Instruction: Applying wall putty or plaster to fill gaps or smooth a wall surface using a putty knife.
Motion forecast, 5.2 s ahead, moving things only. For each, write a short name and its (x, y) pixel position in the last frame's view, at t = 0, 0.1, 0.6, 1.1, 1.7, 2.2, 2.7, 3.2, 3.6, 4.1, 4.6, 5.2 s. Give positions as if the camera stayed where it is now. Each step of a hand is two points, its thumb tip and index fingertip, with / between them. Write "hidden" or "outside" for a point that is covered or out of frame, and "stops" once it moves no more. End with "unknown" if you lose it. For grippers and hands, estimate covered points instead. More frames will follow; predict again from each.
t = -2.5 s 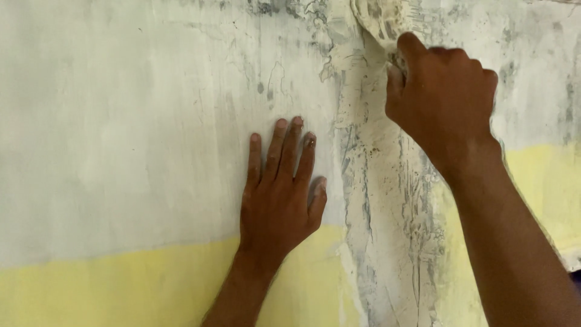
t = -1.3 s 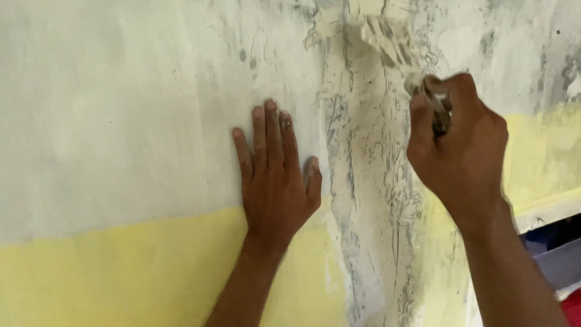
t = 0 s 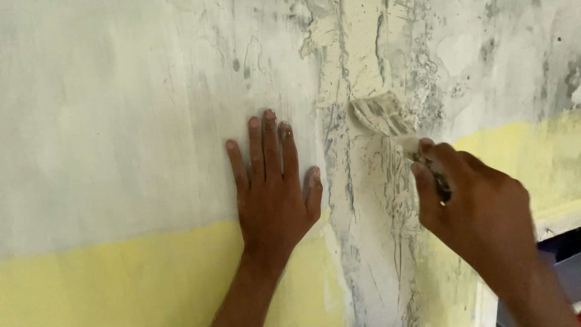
metal putty knife: (409, 144) (435, 129) (401, 11) (403, 29) (382, 12) (389, 97) (381, 232) (441, 304) outside outside outside outside
left hand: (311, 167)/(282, 129) (311, 168)/(282, 128) (313, 172)/(286, 134) (314, 172)/(285, 134) (314, 175)/(284, 137) (312, 174)/(281, 138) (322, 203)/(303, 161) (332, 289)/(314, 247) outside outside outside outside
right hand: (418, 166)/(426, 146) (440, 157)/(449, 144) (407, 27)/(414, 18) (407, 53)/(414, 38) (382, 24)/(391, 20) (396, 123)/(401, 108) (387, 263)/(390, 234) outside/(460, 325) outside outside outside outside

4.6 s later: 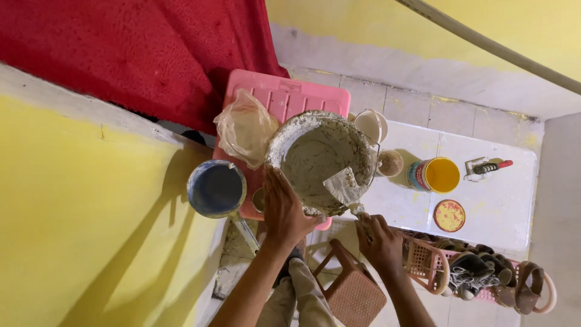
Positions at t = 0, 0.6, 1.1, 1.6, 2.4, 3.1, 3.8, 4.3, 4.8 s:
metal putty knife: (354, 205) (401, 204) (378, 184) (364, 199) (339, 171) (349, 173) hidden hidden outside
left hand: (323, 214)/(276, 169) (325, 214)/(279, 167) (324, 215)/(281, 166) (324, 217)/(282, 167) (334, 219)/(283, 167) (328, 219)/(284, 170) (296, 240)/(273, 205) (250, 272)/(238, 241) outside
right hand: (356, 224)/(362, 218) (405, 221)/(408, 215) (388, 200)/(383, 189) (371, 211)/(374, 201) (345, 178)/(342, 169) (360, 181)/(358, 172) unknown

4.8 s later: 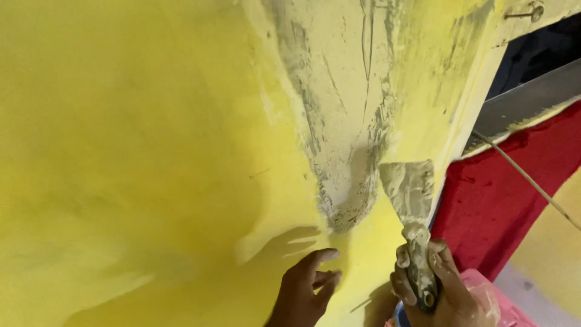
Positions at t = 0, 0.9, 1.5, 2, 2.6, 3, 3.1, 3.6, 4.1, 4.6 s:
metal putty knife: (415, 229) (346, 204) (375, 249) (391, 251) outside outside outside outside outside outside
left hand: (340, 282)/(335, 256) (256, 193)/(231, 178) (254, 189)/(230, 175) (252, 194)/(230, 174) (347, 258)/(337, 227) outside outside outside outside outside
right hand: (438, 285)/(437, 272) (345, 228)/(352, 218) (373, 271)/(384, 261) (410, 267)/(393, 267) outside outside outside outside outside outside

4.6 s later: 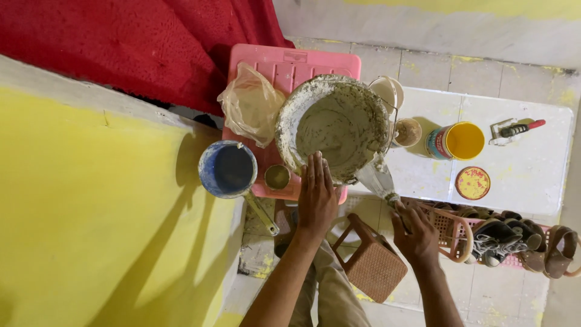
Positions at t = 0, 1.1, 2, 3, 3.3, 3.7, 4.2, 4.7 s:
metal putty knife: (389, 195) (246, 197) outside outside (48, 295) outside (74, 315) (18, 304)
left hand: (343, 186)/(321, 159) (191, 242)/(140, 234) unknown
right hand: (394, 213)/(396, 205) (266, 219)/(264, 205) outside outside (83, 304)/(56, 299) outside (105, 326)/(86, 321) (48, 325)/(35, 301)

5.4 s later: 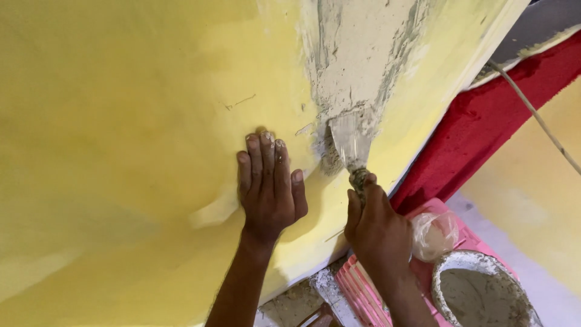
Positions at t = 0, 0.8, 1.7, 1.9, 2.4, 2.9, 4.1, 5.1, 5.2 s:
metal putty knife: (356, 166) (350, 205) (360, 192) (360, 165) (359, 197) (356, 171) (365, 203) (351, 188) (361, 196)
left hand: (292, 171)/(276, 141) (292, 163)/(280, 134) (296, 161)/(282, 137) (295, 163)/(281, 139) (296, 160)/(282, 138) (296, 160)/(282, 139) (292, 159)/(277, 135) (301, 162)/(282, 135) (301, 162)/(284, 135)
right hand: (352, 191)/(368, 182) (346, 222)/(361, 215) (356, 206)/(374, 202) (358, 186)/(374, 177) (356, 214)/(372, 202) (353, 194)/(370, 179) (367, 225)/(379, 205) (351, 214)/(366, 194) (359, 217)/(372, 197)

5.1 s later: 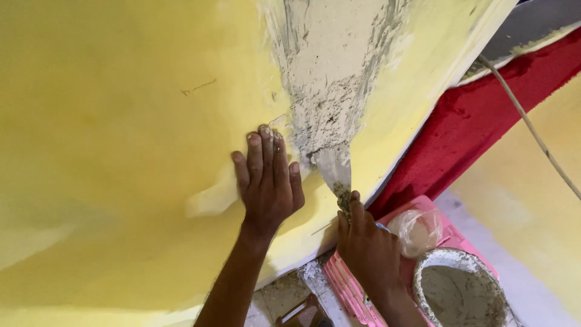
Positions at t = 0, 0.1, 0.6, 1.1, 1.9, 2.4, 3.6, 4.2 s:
metal putty knife: (342, 190) (352, 198) (338, 181) (357, 206) (369, 240) (439, 322) outside (457, 283)
left hand: (292, 163)/(273, 135) (292, 163)/(275, 136) (292, 169)/(282, 142) (293, 167)/(283, 139) (312, 192)/(302, 162) (424, 276)/(428, 242) (431, 313)/(412, 255) (429, 250)/(429, 217)
right hand: (342, 217)/(357, 196) (350, 219)/(363, 200) (334, 207)/(350, 186) (355, 224)/(361, 211) (380, 261)/(370, 242) outside outside (472, 301)/(452, 286)

